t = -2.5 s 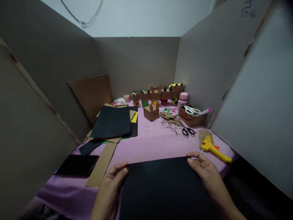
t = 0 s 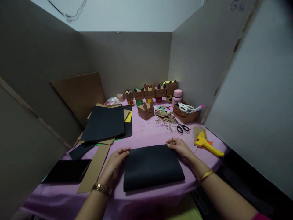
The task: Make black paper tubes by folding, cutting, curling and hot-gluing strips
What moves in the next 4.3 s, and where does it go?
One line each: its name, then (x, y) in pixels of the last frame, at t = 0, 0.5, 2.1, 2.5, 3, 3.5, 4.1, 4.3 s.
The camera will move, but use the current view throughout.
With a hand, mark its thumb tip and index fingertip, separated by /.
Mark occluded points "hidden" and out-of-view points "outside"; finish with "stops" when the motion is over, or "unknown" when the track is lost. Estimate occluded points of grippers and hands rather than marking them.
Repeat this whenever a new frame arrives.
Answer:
black paper sheet: (152, 166) (154, 168) (158, 167) (159, 171) (159, 172) (158, 171) (161, 174) (159, 175)
right hand: (166, 146)/(167, 144) (169, 146)/(169, 143) (176, 144)/(173, 144) (177, 145)/(174, 144) (176, 145)/(174, 144) (181, 144)/(180, 142) (188, 147)/(190, 139) (186, 147)/(186, 140)

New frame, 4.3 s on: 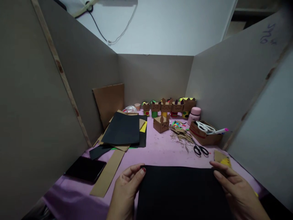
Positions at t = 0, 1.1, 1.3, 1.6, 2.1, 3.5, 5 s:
black paper sheet: (181, 196) (181, 186) (178, 192) (179, 196) (178, 198) (171, 183) (167, 187)
right hand: (212, 171)/(210, 163) (213, 168)/(208, 165) (212, 169)/(208, 165) (209, 170)/(209, 169) (205, 171)/(203, 167) (194, 163)/(194, 163) (188, 167)/(182, 165)

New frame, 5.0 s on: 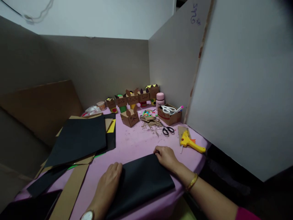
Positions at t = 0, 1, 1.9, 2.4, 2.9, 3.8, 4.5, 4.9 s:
left hand: (114, 173)/(123, 168) (138, 173)/(140, 166) (138, 183)/(140, 163) (146, 188)/(138, 163) (146, 188)/(138, 163) (129, 203)/(127, 182) (115, 211)/(116, 189) (126, 210)/(131, 186)
right hand: (158, 154)/(153, 154) (155, 154)/(156, 152) (125, 183)/(133, 162) (157, 183)/(155, 164) (149, 178)/(146, 160) (150, 179)/(147, 164) outside/(142, 198) (170, 206)/(166, 186)

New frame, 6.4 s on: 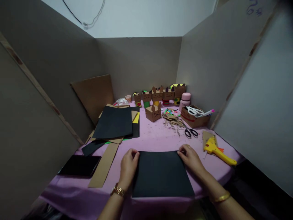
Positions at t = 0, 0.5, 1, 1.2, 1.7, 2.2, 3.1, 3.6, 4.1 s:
black paper sheet: (161, 173) (170, 182) (172, 163) (170, 171) (170, 166) (171, 167) (168, 166) (169, 166) (170, 167)
left hand: (140, 153)/(139, 155) (142, 155)/(140, 151) (138, 180)/(146, 182) (133, 198)/(141, 198) (150, 195)/(155, 180) (146, 193)/(149, 183) (158, 160)/(151, 148) (147, 178)/(147, 164) (135, 207)/(146, 195)
right hand: (178, 152)/(179, 153) (191, 151)/(190, 154) (204, 157)/(203, 155) (205, 186)/(199, 184) (201, 185)/(196, 183) (183, 200)/(175, 184) (174, 158)/(178, 145) (174, 191)/(166, 173) (174, 194)/(167, 176)

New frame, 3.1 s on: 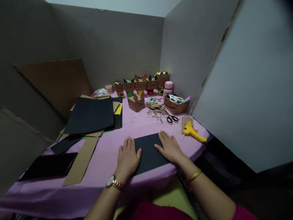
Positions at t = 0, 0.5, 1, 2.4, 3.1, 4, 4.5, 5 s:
black paper sheet: (149, 152) (150, 152) (151, 153) (152, 173) (146, 191) (152, 198) stops
left hand: (140, 148)/(133, 138) (129, 167)/(129, 154) (116, 195)/(128, 182) (131, 181)/(128, 191) (135, 166)/(137, 177) (151, 177)/(153, 186) (150, 176)/(154, 178) (150, 174)/(154, 172)
right hand: (155, 145)/(159, 133) (154, 173)/(147, 159) (154, 176)/(148, 161) (183, 171)/(184, 167) unknown

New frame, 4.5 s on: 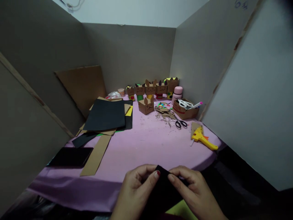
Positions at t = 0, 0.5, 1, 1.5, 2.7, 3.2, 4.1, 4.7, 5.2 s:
black paper sheet: (163, 194) (162, 193) (163, 192) (162, 193) (161, 192) (143, 166) (155, 169) (157, 167) (157, 166)
left hand: (161, 173)/(164, 175) (160, 171)/(164, 170) (158, 175)/(161, 167) (158, 173)/(161, 170) (155, 167)/(159, 167) (144, 132)/(143, 135) (154, 144)/(154, 143) (154, 144)/(155, 140) (155, 144)/(157, 141)
right hand: (170, 175)/(166, 182) (169, 175)/(165, 180) (170, 175)/(164, 179) (169, 174)/(167, 182) (168, 171)/(160, 165) (163, 145)/(164, 150) (163, 143)/(163, 149) (165, 142)/(166, 148) (165, 142)/(165, 147)

